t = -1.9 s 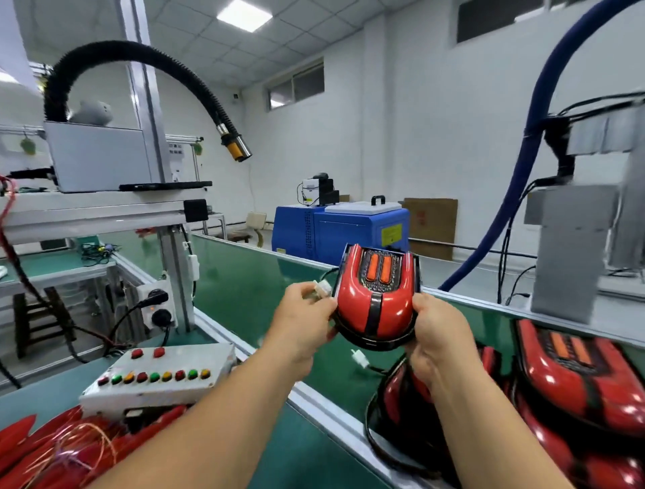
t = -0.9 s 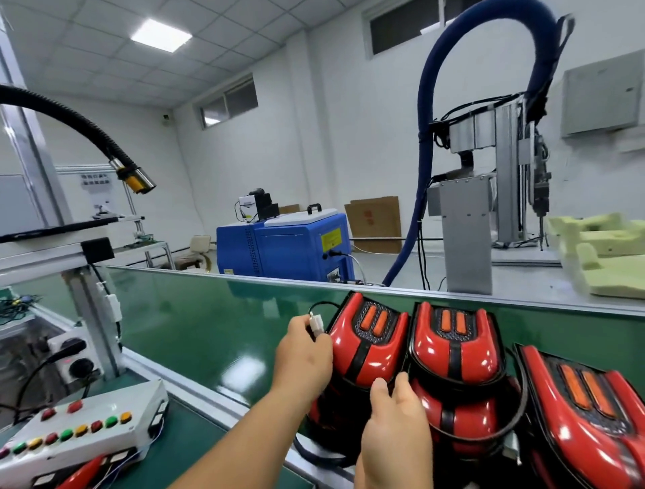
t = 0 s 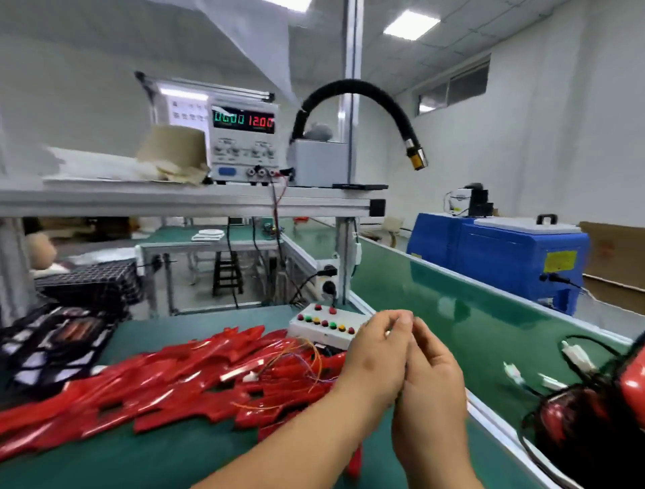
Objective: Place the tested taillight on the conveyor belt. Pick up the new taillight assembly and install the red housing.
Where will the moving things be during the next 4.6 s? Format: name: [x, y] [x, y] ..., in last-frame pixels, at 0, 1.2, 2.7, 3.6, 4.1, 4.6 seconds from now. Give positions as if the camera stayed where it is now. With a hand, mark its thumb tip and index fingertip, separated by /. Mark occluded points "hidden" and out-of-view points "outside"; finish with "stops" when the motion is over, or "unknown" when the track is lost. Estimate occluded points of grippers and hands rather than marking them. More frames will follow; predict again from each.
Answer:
black taillight assembly with cord: [63, 345] [41, 356] [35, 435] [51, 429] [70, 420] [79, 417]
red housing piece: hidden hidden hidden [209, 400] [181, 367] [114, 441]
left hand: [404, 318]/[414, 317] [20, 363]/outside [56, 368]/[71, 380] [51, 374]/[68, 383] [55, 370]/[72, 377] [65, 367]/[82, 373]
right hand: [396, 331]/[392, 314] [114, 368]/[104, 362] [156, 277]/[161, 307] [208, 415]/[214, 398] [206, 349]/[200, 354] [145, 407]/[143, 408]

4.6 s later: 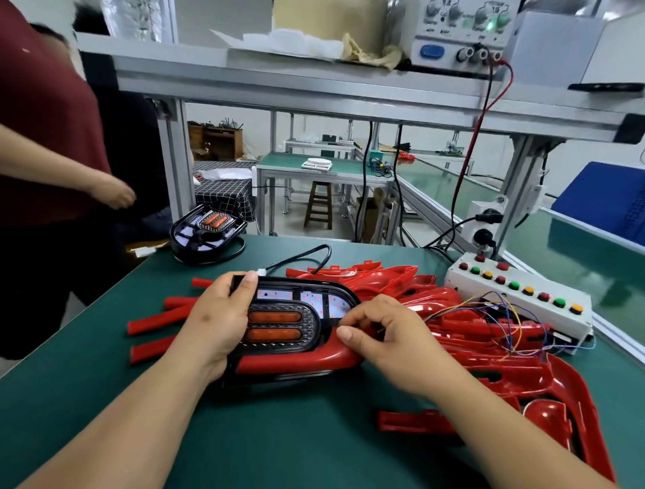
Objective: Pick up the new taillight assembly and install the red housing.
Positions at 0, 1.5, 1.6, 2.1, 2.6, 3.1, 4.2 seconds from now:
black taillight assembly with cord: [290, 328] [347, 271] [349, 271] [350, 273] [347, 279] [366, 274] [379, 252]
red housing piece: [310, 358] [359, 310] [360, 310] [359, 311] [355, 311] [370, 299] [380, 278]
red housing piece: hidden [194, 337] [194, 337] [194, 337] [194, 337] [194, 337] [245, 313]
left hand: [255, 268]/[266, 277] [339, 307]/[307, 255] [343, 310]/[307, 254] [330, 316]/[312, 263] [297, 283]/[316, 267] [207, 310]/[204, 303] [248, 303]/[261, 289]
right hand: [336, 331]/[339, 332] [384, 294]/[386, 255] [386, 294]/[387, 255] [386, 290]/[385, 255] [397, 286]/[386, 268] [411, 277]/[398, 265] [426, 265]/[408, 259]

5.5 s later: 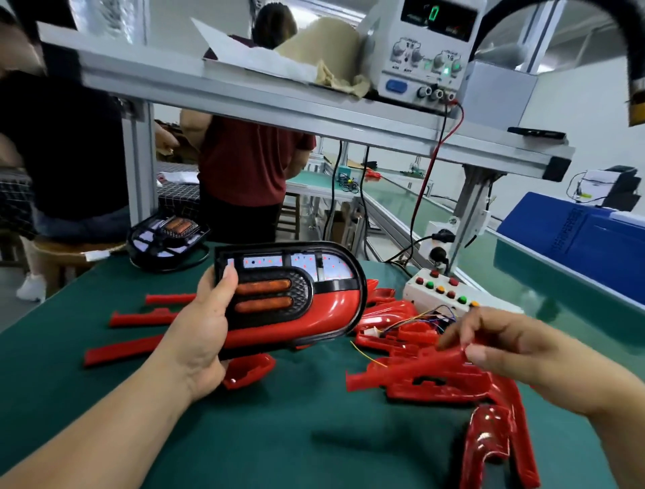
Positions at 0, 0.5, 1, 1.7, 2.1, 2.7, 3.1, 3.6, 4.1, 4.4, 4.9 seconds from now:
black taillight assembly with cord: [287, 295] [293, 308] [298, 320] [308, 324] [307, 326] [306, 331] [311, 333] [310, 334] [309, 335] [310, 336] [328, 348]
red housing piece: [302, 327] [304, 342] [309, 352] [317, 360] [316, 362] [315, 367] [319, 368] [319, 371] [318, 372] [319, 373] [337, 386]
red housing piece: [423, 366] [313, 276] [310, 287] [319, 289] [317, 289] [317, 295] [319, 297] [318, 297] [317, 298] [319, 299] [333, 307]
left hand: [233, 260]/[251, 258] [233, 262]/[268, 273] [254, 266]/[276, 272] [263, 272]/[291, 280] [262, 266]/[294, 282] [265, 269]/[290, 283] [259, 266]/[302, 293] [270, 273]/[301, 290] [276, 277]/[297, 285] [275, 277]/[296, 285] [276, 289]/[310, 313]
right hand: [457, 353]/[465, 355] [354, 267]/[351, 281] [346, 281]/[354, 283] [361, 281]/[348, 285] [352, 299]/[342, 287] [351, 289]/[334, 297] [357, 291]/[337, 298] [352, 293]/[333, 291] [349, 293]/[337, 288] [354, 295]/[339, 290] [369, 314]/[350, 310]

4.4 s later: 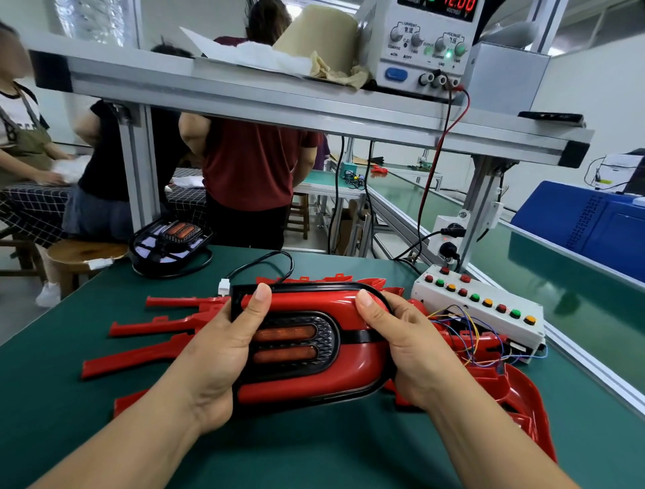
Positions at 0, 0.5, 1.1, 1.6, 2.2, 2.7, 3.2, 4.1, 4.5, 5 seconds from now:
black taillight assembly with cord: [310, 344] [329, 356] [321, 357] [315, 350] [313, 353] [311, 355] [310, 347] [313, 346] [314, 344] [317, 343]
red housing piece: [321, 383] [340, 397] [332, 397] [323, 387] [324, 394] [322, 393] [320, 380] [323, 381] stops
red housing piece: [319, 303] [334, 312] [329, 318] [322, 310] [323, 310] [323, 314] [320, 306] [321, 306] stops
left hand: [269, 283]/[294, 289] [273, 295]/[311, 318] [280, 304]/[301, 297] [271, 289]/[294, 296] [276, 297]/[302, 306] [279, 292]/[298, 293] [289, 299]/[299, 289] [284, 301]/[288, 292] [278, 286]/[303, 295] [264, 281]/[283, 288]
right hand: [356, 298]/[341, 293] [372, 320]/[352, 314] [364, 328]/[347, 306] [360, 296]/[337, 310] [361, 309]/[342, 317] [356, 311]/[358, 285] [353, 320]/[358, 297] [359, 308]/[342, 295] [358, 304]/[340, 301] [367, 296]/[350, 303]

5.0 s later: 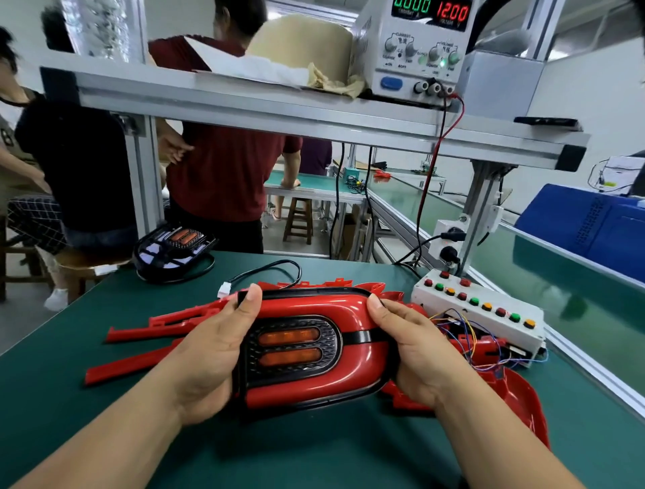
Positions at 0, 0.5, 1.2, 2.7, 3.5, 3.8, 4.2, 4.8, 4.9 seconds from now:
black taillight assembly with cord: [314, 347] [312, 350] [311, 349] [310, 349] [313, 351] [311, 361] [307, 365] [305, 360] [307, 358]
red housing piece: [324, 385] [323, 387] [320, 385] [319, 390] [321, 387] [322, 397] [329, 396] [343, 395] [344, 393]
red housing piece: [321, 307] [317, 309] [317, 308] [316, 311] [325, 315] [327, 323] [290, 252] hidden hidden
left hand: [261, 286]/[282, 292] [271, 301]/[291, 294] [266, 293]/[295, 302] [277, 301]/[290, 293] [276, 293]/[299, 297] [290, 326]/[289, 289] [242, 272]/[239, 250] [291, 279]/[297, 270] [320, 281]/[325, 279]
right hand: [363, 301]/[347, 307] [365, 303]/[346, 301] [366, 292]/[341, 314] [354, 307]/[340, 306] [375, 282]/[337, 306] [355, 306]/[341, 318] [350, 315]/[334, 325] [357, 313]/[340, 332] [358, 312]/[344, 327]

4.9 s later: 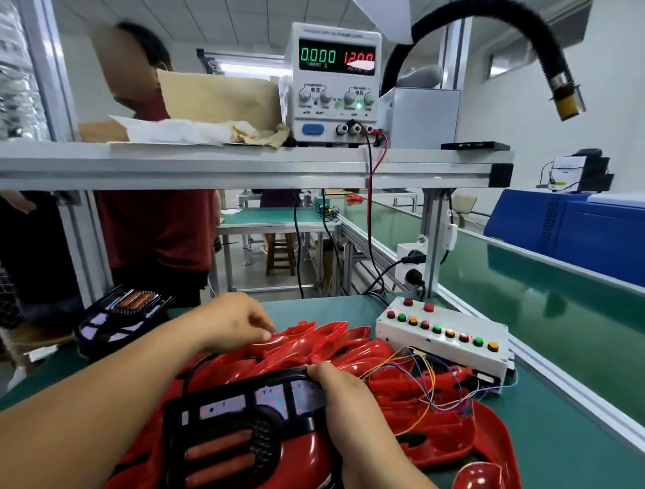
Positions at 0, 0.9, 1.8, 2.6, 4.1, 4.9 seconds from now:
black taillight assembly with cord: [250, 434] [280, 432] [253, 445] [249, 448] [239, 437] [242, 431]
red housing piece: [294, 469] [294, 463] [275, 481] [264, 487] [249, 477] [254, 474]
red housing piece: hidden [354, 365] [246, 395] [258, 395] [248, 391] [249, 387]
left hand: [269, 335]/[276, 331] [336, 376]/[347, 366] [182, 414]/[207, 384] [214, 423]/[232, 386] [199, 398]/[198, 350] [211, 395]/[217, 371]
right hand: [305, 368]/[292, 387] [310, 366]/[300, 383] [301, 365]/[288, 382] [284, 376]/[282, 384] [280, 389]/[286, 361] [285, 371]/[309, 333]

